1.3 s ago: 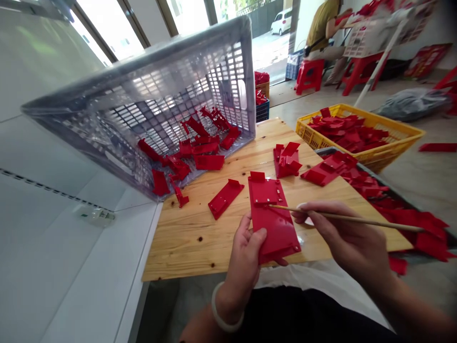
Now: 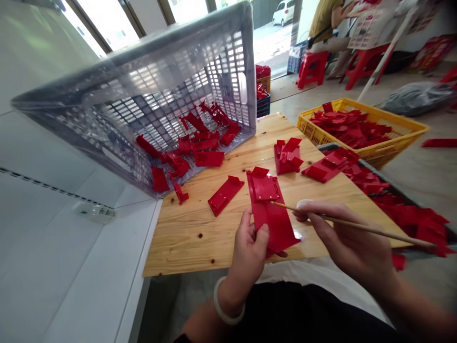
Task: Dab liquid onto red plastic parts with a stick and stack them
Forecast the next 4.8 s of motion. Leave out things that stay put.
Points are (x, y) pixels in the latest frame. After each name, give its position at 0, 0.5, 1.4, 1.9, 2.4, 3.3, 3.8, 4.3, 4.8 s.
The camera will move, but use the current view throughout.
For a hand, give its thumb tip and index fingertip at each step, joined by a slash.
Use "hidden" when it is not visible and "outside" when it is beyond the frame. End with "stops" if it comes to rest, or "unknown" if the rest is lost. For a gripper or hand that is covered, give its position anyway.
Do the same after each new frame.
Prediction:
thin wooden stick: (351, 224) (335, 230) (430, 215) outside (334, 199) (385, 200) (366, 234) (357, 235) (355, 225)
red plastic part: (271, 212) (272, 212) (299, 167) (312, 148) stops
red plastic part: (226, 195) (226, 195) (226, 195) (226, 195) (230, 197) (255, 208) (267, 214) (268, 212) (271, 210)
left hand: (273, 221)/(259, 206) (276, 222)/(263, 207) (299, 173)/(302, 167) (261, 165)/(262, 158) (233, 200)/(224, 193) (235, 196)/(270, 211) (254, 208)/(270, 210) (261, 209)/(271, 205) (260, 208)/(270, 204)
right hand: (308, 219)/(300, 208) (300, 222)/(288, 216) (373, 206)/(368, 195) (400, 205)/(391, 198) (322, 201)/(321, 202) (348, 198)/(343, 195) (317, 229)/(305, 219) (307, 229)/(294, 219) (308, 223)/(298, 214)

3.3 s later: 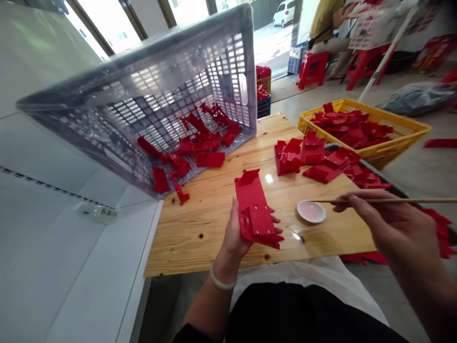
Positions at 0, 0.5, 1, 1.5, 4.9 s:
thin wooden stick: (386, 201) (367, 234) (358, 235) (356, 226) (389, 212)
red plastic part: (256, 209) (267, 214) (268, 212) (271, 210) hidden
left hand: (236, 197)/(271, 212) (255, 209)/(271, 211) (261, 209)/(272, 205) (260, 209)/(271, 205) unknown
right hand: (349, 199)/(344, 196) (318, 230)/(306, 219) (308, 230)/(295, 220) (309, 224)/(298, 214) (368, 208)/(363, 204)

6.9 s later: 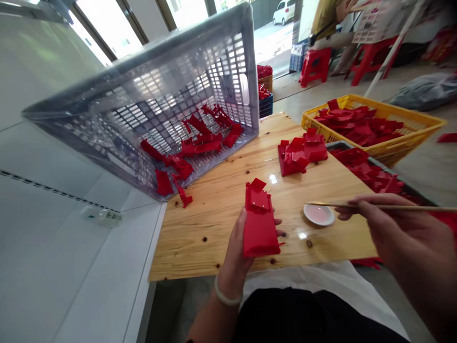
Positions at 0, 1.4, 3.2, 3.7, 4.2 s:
thin wooden stick: (384, 207) (344, 235) hidden hidden hidden
red plastic part: (260, 220) (273, 234) (338, 168) (338, 174) (338, 174)
red plastic part: (183, 193) (183, 193) (183, 193) (203, 195) (226, 198)
left hand: (242, 208)/(267, 209) (254, 215)/(273, 213) (319, 161)/(324, 157) unknown
right hand: (359, 206)/(351, 202) (307, 230)/(297, 220) unknown

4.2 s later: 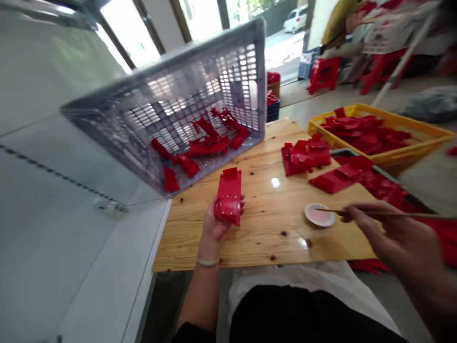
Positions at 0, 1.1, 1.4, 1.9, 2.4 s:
thin wooden stick: hidden (353, 208) (392, 208) (344, 221) (340, 212)
red plastic part: (229, 196) (265, 213) (271, 215) stops
left hand: (217, 196)/(234, 193) (251, 204)/(275, 211) (255, 206)/(276, 209) (260, 208)/(272, 203) (255, 207)/(273, 207)

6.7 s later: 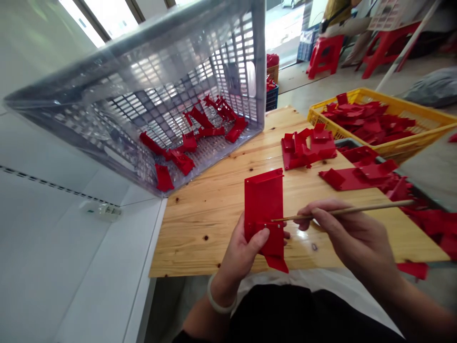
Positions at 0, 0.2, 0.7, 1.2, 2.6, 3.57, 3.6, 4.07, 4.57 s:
thin wooden stick: (343, 212) (351, 214) (358, 219) (362, 229) (372, 234) (357, 204) (359, 203) (365, 203) (394, 220)
red plastic part: (265, 217) (266, 217) (269, 221) (272, 222) (278, 227) (283, 219) (283, 219) (284, 218) (294, 223)
left hand: (270, 229)/(268, 215) (271, 230)/(269, 214) (274, 233)/(270, 216) (278, 237)/(269, 216) (284, 234)/(277, 220) (290, 228)/(282, 216) (290, 228)/(281, 216) (293, 227)/(284, 216) (301, 231)/(294, 216)
right hand: (313, 209)/(305, 211) (318, 213)/(310, 212) (322, 219)/(314, 217) (320, 227)/(310, 225) (329, 231)/(316, 226) (340, 204)/(340, 208) (341, 204)/(341, 208) (349, 204)/(353, 209) (339, 219)/(334, 219)

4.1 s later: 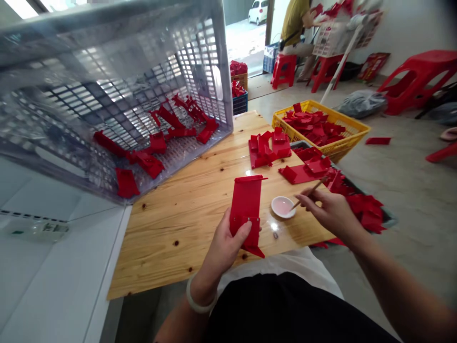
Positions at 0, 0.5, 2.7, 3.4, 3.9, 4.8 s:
thin wooden stick: (308, 193) (320, 204) (309, 185) (320, 197) (339, 211) (309, 210)
red plastic part: (246, 213) (255, 216) (291, 152) stops
red plastic part: (208, 131) (208, 131) (215, 183) (211, 189) (239, 217) (243, 220)
left hand: (253, 220)/(248, 211) (260, 223)/(256, 211) (202, 185)/(206, 192) (217, 204)/(212, 184) (224, 209)/(248, 212) (236, 219)/(242, 203)
right hand: (297, 195)/(301, 199) (286, 208)/(282, 209) (296, 184)/(294, 187) (301, 198)/(303, 199) (309, 210)/(303, 205) (276, 215)/(271, 213)

